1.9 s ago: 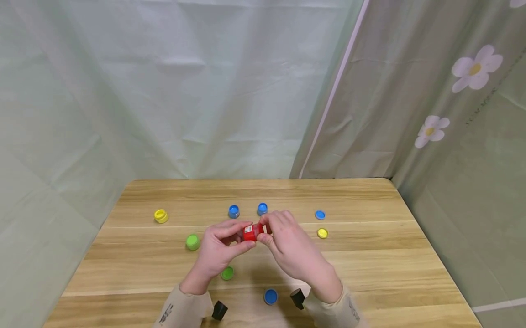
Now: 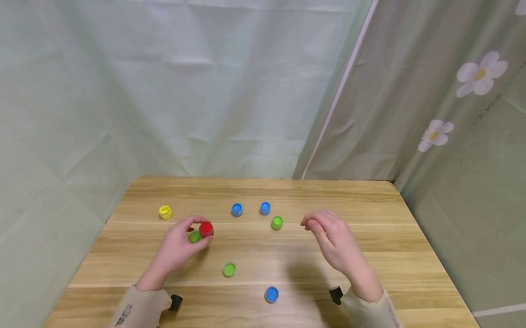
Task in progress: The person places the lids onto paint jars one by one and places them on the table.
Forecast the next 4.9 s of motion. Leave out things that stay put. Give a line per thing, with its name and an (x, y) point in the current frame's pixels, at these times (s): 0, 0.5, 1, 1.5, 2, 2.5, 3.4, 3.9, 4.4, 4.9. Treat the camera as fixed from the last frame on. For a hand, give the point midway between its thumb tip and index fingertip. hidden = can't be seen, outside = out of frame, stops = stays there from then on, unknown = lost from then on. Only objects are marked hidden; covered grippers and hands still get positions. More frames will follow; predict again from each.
yellow paint jar: (165, 212) (165, 212) (165, 212) (165, 212) (165, 212) (165, 212) (164, 212) (151, 203) (196, 205) (234, 208)
left hand: (200, 230) (203, 240) (201, 239) (201, 238) (192, 230) (147, 210) (154, 212) (145, 203) (190, 207) (225, 211)
right hand: (297, 224) (302, 230) (302, 230) (303, 231) (305, 232) (317, 227) (324, 228) (323, 228) (310, 219) (312, 229)

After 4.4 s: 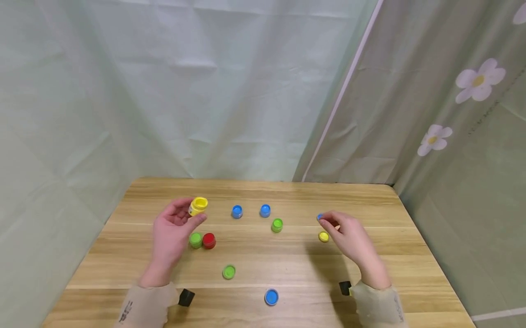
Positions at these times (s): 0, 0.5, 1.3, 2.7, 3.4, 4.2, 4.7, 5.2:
yellow paint jar: (198, 206) (235, 210) (245, 218) (255, 222) (257, 225) (259, 225) (260, 229) (264, 231)
yellow jar lid: (324, 237) (324, 237) (324, 235) (279, 219) (268, 223) (269, 226) (270, 228) (273, 230)
left hand: (191, 208) (226, 212) (236, 219) (246, 224) (250, 226) (251, 227) (251, 227) (254, 231)
right hand: (311, 221) (312, 231) (312, 238) (265, 219) (257, 225) (258, 227) (258, 229) (264, 229)

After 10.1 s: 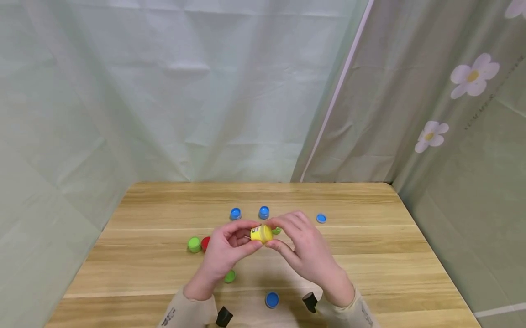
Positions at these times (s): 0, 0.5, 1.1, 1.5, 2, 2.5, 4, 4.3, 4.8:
yellow paint jar: (258, 233) (227, 214) (222, 214) (220, 228) (220, 243) stops
yellow jar lid: (267, 233) (231, 211) (223, 211) (220, 227) (220, 241) stops
left hand: (251, 235) (220, 216) (214, 216) (214, 230) (214, 246) (214, 244) (225, 213) stops
right hand: (259, 232) (289, 213) (293, 212) (299, 218) (300, 227) (298, 230) (307, 231) (310, 231) (306, 233)

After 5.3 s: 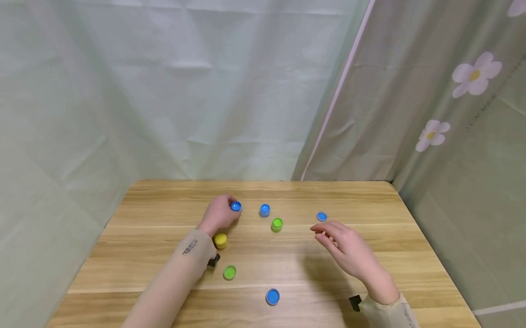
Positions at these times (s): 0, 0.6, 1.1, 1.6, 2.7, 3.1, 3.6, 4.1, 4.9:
blue paint jar: (236, 207) (233, 207) (224, 221) (223, 220) (227, 222) (228, 222) (228, 222) (232, 224) (242, 232)
blue jar lid: (273, 296) (273, 296) (273, 296) (273, 296) (273, 296) (274, 287) (277, 250) (268, 218) (256, 231)
left hand: (230, 208) (229, 209) (220, 224) (215, 223) (218, 222) (219, 223) (219, 223) (224, 227) (234, 232)
right hand: (306, 234) (298, 240) (288, 249) (268, 277) (256, 303) (261, 292) (263, 253) (254, 222) (244, 233)

